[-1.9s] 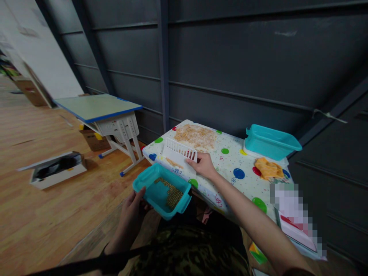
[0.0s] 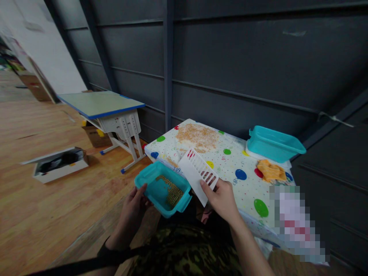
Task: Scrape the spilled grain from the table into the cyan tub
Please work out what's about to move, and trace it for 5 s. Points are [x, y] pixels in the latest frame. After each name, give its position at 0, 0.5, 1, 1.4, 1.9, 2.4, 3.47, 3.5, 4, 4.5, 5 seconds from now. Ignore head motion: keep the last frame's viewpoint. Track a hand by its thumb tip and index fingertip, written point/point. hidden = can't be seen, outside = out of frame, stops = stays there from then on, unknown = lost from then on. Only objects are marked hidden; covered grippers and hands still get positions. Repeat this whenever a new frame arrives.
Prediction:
white slotted plastic scraper: [198, 175] [194, 174] [191, 169] [188, 166] [185, 163] [209, 144] [206, 145] [205, 145] [197, 147] [193, 148] [188, 148]
right hand: [202, 181]/[200, 185] [199, 179]/[196, 183] [196, 174]/[192, 175] [193, 171]/[190, 172] [189, 168]/[187, 170] [213, 149]/[216, 155] [213, 151]/[213, 156] [212, 151]/[212, 156] [204, 154]/[202, 156] [202, 155]/[198, 154] [198, 154]/[193, 150]

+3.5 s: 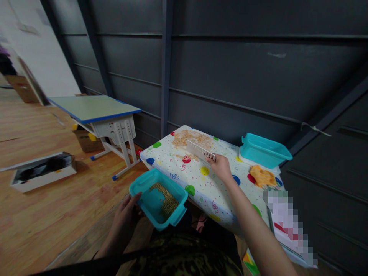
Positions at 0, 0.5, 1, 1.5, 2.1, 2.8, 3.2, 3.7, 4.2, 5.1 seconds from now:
white slotted plastic scraper: [201, 151] [193, 153] [189, 154] [184, 155] [184, 154] [185, 155] [185, 157] [184, 157] [192, 149] [194, 147]
right hand: [208, 158]/[208, 163] [200, 160]/[198, 162] [198, 161]/[194, 160] [194, 161]/[189, 156] [192, 160]/[187, 157] [194, 161]/[189, 161] [194, 162]/[189, 161] [192, 163]/[198, 169] [199, 153]/[202, 156] [202, 152]/[206, 159]

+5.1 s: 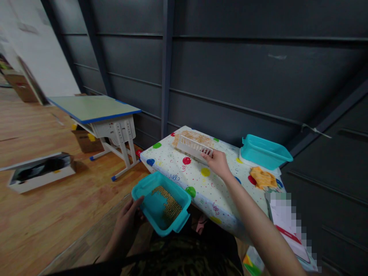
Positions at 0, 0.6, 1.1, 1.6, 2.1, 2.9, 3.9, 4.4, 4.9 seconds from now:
cyan plastic tub: [162, 202] [166, 206] stops
white slotted plastic scraper: [194, 148] [208, 156] [206, 157] [205, 157] [202, 159] [201, 159] [209, 159] [208, 160] [203, 162]
left hand: [145, 195]/[141, 201] [150, 197]/[148, 202] [152, 199]/[147, 207] stops
right hand: [203, 154]/[207, 160] [215, 162]/[217, 168] [213, 163]/[213, 168] [213, 163]/[210, 165] [211, 165]/[208, 165] [210, 165]/[210, 170] [215, 163]/[224, 170] [213, 164]/[219, 170] [210, 167]/[219, 175]

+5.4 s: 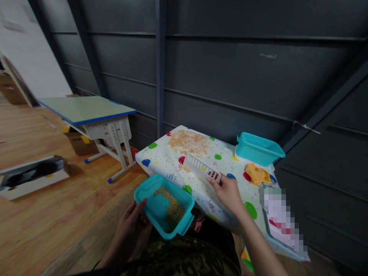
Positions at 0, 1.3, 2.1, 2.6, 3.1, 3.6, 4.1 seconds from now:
white slotted plastic scraper: [202, 169] [200, 187] [207, 188] [199, 188] [201, 170] [195, 166] [194, 168]
left hand: [148, 199]/[144, 205] [153, 197]/[150, 200] [154, 199]/[152, 200] [154, 198]/[151, 201] [154, 199]/[151, 202] [153, 198]/[150, 200] [153, 197]/[151, 198]
right hand: [210, 176]/[213, 185] [209, 196]/[206, 200] [213, 199]/[210, 201] [204, 198]/[202, 204] [206, 176]/[205, 185] [201, 173]/[203, 183] [202, 176]/[201, 183]

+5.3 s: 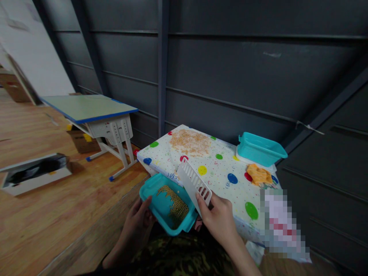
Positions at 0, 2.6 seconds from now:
white slotted plastic scraper: [194, 184] [197, 150]
right hand: [199, 193]/[197, 201] [203, 154]/[209, 161]

